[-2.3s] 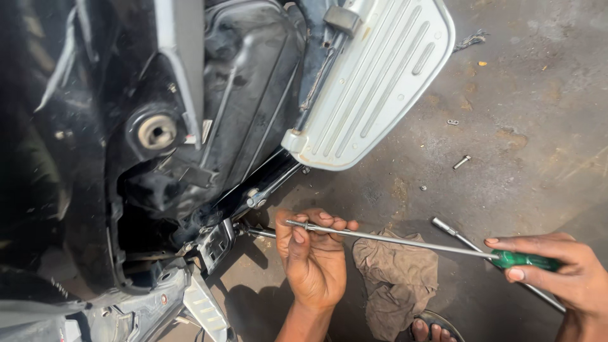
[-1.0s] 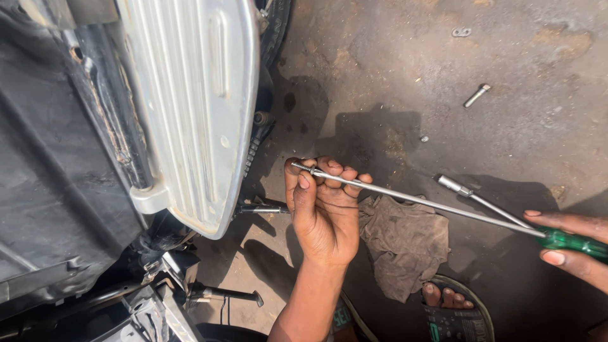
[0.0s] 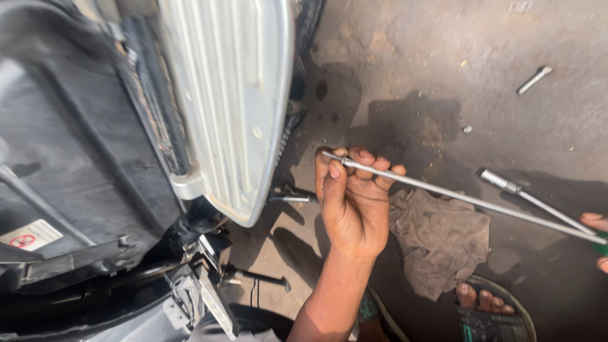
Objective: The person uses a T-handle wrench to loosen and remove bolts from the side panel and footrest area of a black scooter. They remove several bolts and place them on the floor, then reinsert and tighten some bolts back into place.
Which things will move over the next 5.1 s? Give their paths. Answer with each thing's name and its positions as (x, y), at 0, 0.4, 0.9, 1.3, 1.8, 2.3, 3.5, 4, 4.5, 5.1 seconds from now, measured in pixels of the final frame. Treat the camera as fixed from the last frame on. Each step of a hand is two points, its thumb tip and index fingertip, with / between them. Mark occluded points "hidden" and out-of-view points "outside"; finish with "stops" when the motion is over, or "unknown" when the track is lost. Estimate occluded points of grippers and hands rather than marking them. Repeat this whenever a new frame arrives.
long green-handled screwdriver: (494, 207) (509, 186) (438, 196) (361, 276) (413, 249) (362, 238) (458, 262) (515, 137) (477, 141) (488, 139)
small silver screw: (333, 157) (317, 177) (298, 201) (281, 222) (232, 250) (234, 241) hidden outside (422, 30) (431, 20)
left hand: (333, 167)/(341, 161) (352, 152)/(362, 144) (342, 161)/(352, 146) (280, 237)/(284, 222) (231, 263)/(237, 249) (236, 253)/(242, 243) (151, 132)/(142, 86) (170, 121)/(141, 83) (175, 124)/(153, 91) (158, 136)/(134, 114)
right hand: (557, 243)/(549, 204) (569, 216)/(558, 179) unknown

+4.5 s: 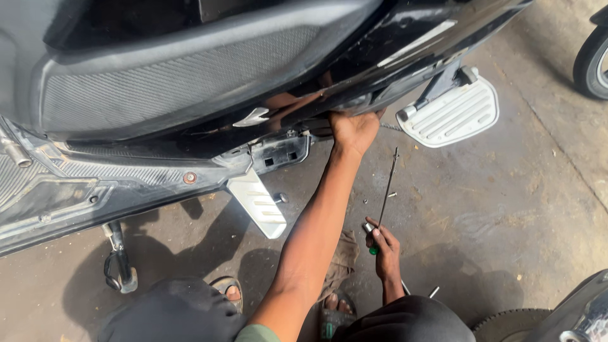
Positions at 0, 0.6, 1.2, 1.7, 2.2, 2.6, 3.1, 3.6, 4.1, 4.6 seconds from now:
long green-handled screwdriver: (384, 204) (386, 206) (386, 203) (365, 215) hidden hidden hidden hidden hidden hidden
small silver screw: (396, 152) (399, 152) (407, 147) (385, 160) (347, 155) (330, 160) (331, 158) hidden hidden hidden
left hand: (337, 79)/(361, 65) (344, 76)/(367, 65) (358, 131)/(368, 118) (359, 167)/(366, 152) (349, 157)/(360, 158) (329, 161)/(337, 160) (329, 163)/(336, 160) (323, 164)/(332, 162) (317, 165)/(329, 164) (324, 162)/(332, 161)
right hand: (374, 228)/(368, 219) (375, 230)/(369, 222) (372, 228)/(366, 219) (352, 237)/(347, 227) (325, 243)/(319, 232) (375, 120)/(373, 104) (359, 103)/(379, 88) (371, 91)/(394, 84) (361, 101)/(394, 84) (356, 92)/(381, 80)

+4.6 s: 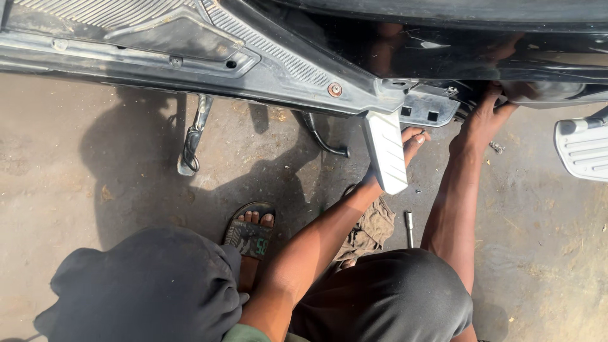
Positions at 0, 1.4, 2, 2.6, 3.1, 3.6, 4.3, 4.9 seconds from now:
small silver screw: hidden (367, 122) (348, 124) (363, 129) (363, 134) (363, 132) stops
left hand: (423, 138)/(427, 140) (366, 127)/(374, 128) (347, 127)/(353, 127) (362, 133)/(365, 133) (364, 136)/(366, 137) (363, 138)/(365, 137) (362, 132)/(367, 134) (361, 129)/(364, 131)
right hand: (499, 78)/(526, 77) (487, 152)/(489, 142) (518, 177)/(558, 170) (592, 95)/outside unknown

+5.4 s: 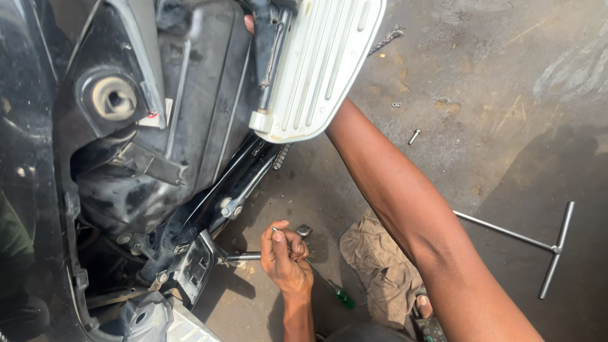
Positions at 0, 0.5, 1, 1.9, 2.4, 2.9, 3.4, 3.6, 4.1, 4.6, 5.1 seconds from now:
long green-handled screwdriver: (320, 275) (362, 213) (395, 158) (402, 98) (402, 92) (383, 68) (373, 80) (374, 97) (379, 91) (402, 75) (379, 95)
small silver screw: (275, 230) (274, 152) (309, 56) (269, 15) (274, 7) outside hidden hidden hidden hidden hidden
left hand: (276, 232)/(284, 224) (278, 172)/(300, 162) (318, 61)/(318, 50) (290, 36)/(262, 18) (294, 40)/(265, 5) (276, 49)/(234, 0) outside outside (247, 31)/(232, 24) outside outside
right hand: (265, 45)/(252, 35) (419, 257)/(376, 199) (436, 225)/(421, 176) (467, 155)/(429, 104) (479, 150)/(432, 103) (487, 113)/(414, 68) (495, 111)/(398, 73) (469, 135)/(390, 82) (466, 139)/(386, 62) (434, 105)/(367, 36) (378, 113)/(346, 50)

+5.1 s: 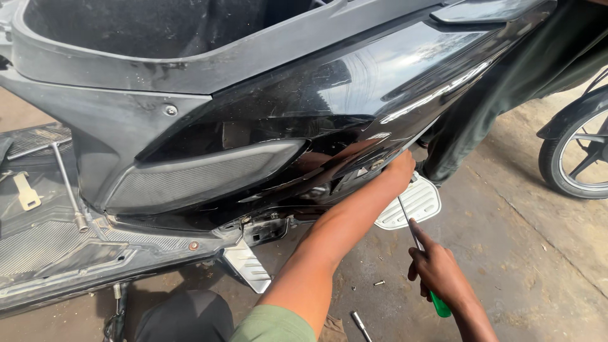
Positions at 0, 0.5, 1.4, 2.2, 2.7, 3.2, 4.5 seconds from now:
long green-handled screwdriver: (418, 243) (398, 254) (447, 256) (469, 287) (397, 286) stops
right hand: (411, 249)/(412, 219) (405, 244)/(408, 220) (444, 260)/(442, 238) (467, 308)/(467, 309) (393, 274)/(392, 268) (343, 237)/(340, 226) (418, 174)/(419, 167)

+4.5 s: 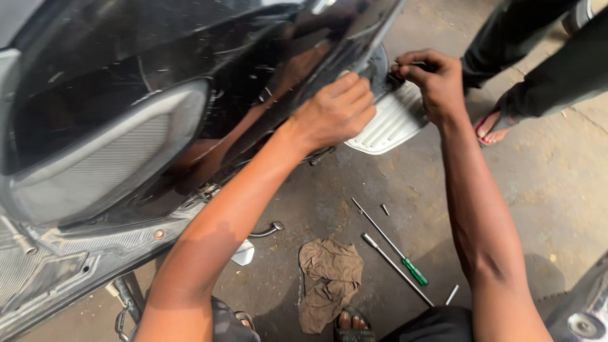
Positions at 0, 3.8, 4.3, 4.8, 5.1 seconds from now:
long green-handled screwdriver: (390, 243) (427, 212) (413, 216) (429, 158) (441, 141)
right hand: (406, 68)/(406, 58) (451, 245)/(463, 243) (456, 255)/(465, 241) (459, 201)/(461, 182) (445, 176)/(445, 156)

